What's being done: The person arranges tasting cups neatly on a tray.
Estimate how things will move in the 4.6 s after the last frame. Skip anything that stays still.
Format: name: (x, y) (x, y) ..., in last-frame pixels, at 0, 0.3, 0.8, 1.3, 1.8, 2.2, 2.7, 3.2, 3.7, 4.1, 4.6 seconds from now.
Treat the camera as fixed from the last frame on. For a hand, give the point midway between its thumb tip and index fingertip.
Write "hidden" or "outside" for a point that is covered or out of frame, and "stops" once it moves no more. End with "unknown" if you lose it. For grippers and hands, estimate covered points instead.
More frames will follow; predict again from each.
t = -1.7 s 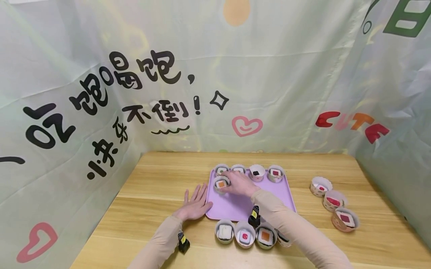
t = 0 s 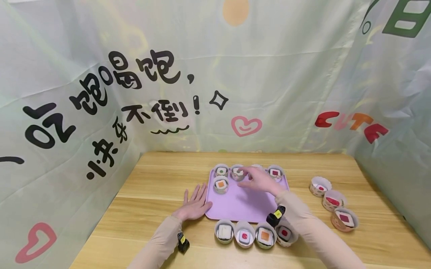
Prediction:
right hand: (242, 178) (252, 176) (269, 171) (287, 169) (305, 172) (308, 175) (311, 179) (314, 184) (316, 187) (317, 187) (314, 182)

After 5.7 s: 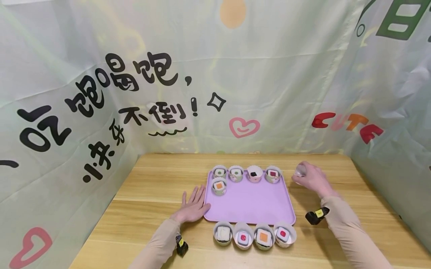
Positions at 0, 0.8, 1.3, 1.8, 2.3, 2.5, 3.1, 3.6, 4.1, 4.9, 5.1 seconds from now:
white tasting cup with small red-centered sushi: (302, 173) (294, 170) (281, 172) (269, 175) (258, 177) (254, 177) (246, 180) (240, 183) (239, 186) stops
right hand: (300, 173) (291, 169) (278, 173) (267, 176) (256, 178) (253, 179) (243, 180) (238, 182) (238, 189) (242, 190) (242, 189)

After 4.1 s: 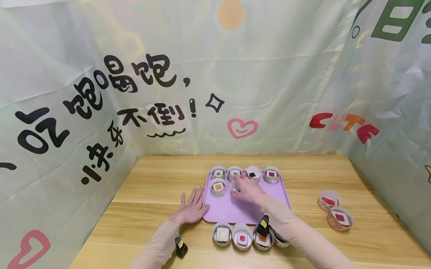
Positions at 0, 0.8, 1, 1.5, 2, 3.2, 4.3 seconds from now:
right hand: (236, 189) (241, 190) (240, 189) (239, 189) (239, 188) (239, 187) (244, 185)

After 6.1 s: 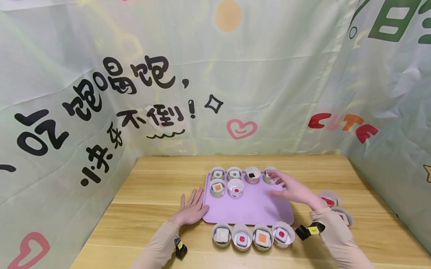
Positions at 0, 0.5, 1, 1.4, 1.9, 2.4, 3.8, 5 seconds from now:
tasting cup with red-topped sushi: (329, 199) (329, 199) (329, 199) (329, 199) (329, 199) (329, 199) (324, 199) (314, 185)
right hand: (271, 184) (284, 183) (300, 185) (311, 189) (319, 194) (322, 199) (325, 198) (313, 184)

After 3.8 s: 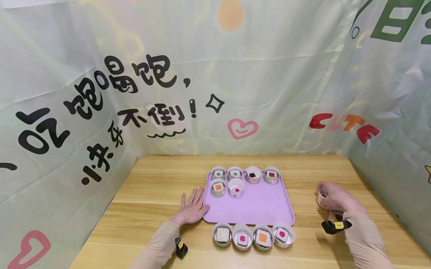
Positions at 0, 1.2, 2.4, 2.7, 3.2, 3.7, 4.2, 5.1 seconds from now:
tasting cup with red-topped sushi: (326, 200) (315, 185) (288, 180) (279, 181) (270, 183) (266, 185) (262, 186) (258, 189)
right hand: (326, 198) (314, 184) (286, 178) (277, 181) (268, 183) (262, 186) (259, 187) (256, 191)

